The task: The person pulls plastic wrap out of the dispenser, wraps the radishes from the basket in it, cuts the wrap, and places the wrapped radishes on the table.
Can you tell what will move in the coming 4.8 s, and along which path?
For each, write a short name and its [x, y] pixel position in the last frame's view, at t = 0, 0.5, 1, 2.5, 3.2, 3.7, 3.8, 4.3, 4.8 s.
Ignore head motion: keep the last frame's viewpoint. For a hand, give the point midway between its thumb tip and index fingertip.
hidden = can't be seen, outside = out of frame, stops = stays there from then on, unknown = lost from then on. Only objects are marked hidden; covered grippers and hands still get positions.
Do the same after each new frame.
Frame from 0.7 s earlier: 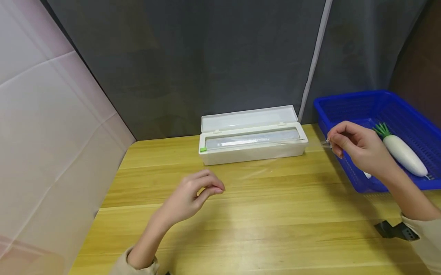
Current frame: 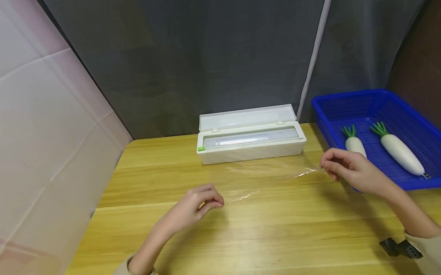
clear plastic wrap sheet: [262, 170] [258, 177] [255, 178] [256, 180] stops
right hand: [313, 166] [303, 188] [294, 198] [290, 194] [290, 195] [288, 191] [289, 187] [296, 168] [319, 138]

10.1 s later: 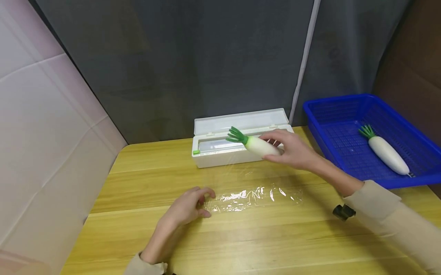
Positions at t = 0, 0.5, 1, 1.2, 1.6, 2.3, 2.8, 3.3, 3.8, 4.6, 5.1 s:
white radish with green top: [259, 147] [245, 167] [245, 177] [246, 179] [246, 180] [247, 178] [247, 178] stops
left hand: [204, 205] [204, 205] [205, 204] [204, 205] [205, 205] [204, 203] [204, 202] [202, 204] [199, 205] [196, 203] [196, 197]
right hand: [251, 149] [238, 168] [237, 178] [237, 179] [237, 180] [239, 177] [247, 172] [263, 173] [276, 189] [286, 197] [288, 188]

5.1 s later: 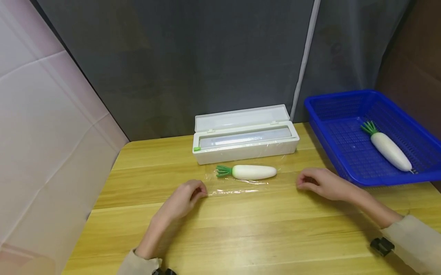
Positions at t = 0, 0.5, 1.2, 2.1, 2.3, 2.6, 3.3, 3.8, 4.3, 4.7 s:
clear plastic wrap sheet: [252, 182] [252, 177] [250, 169] [249, 163] stops
left hand: [197, 194] [196, 193] [193, 182] [192, 164] [193, 161] [193, 160] [195, 160] [197, 166] stops
right hand: [288, 185] [290, 177] [288, 163] [285, 154] [284, 153] [283, 152] [281, 156] [280, 161] [279, 163] [282, 158]

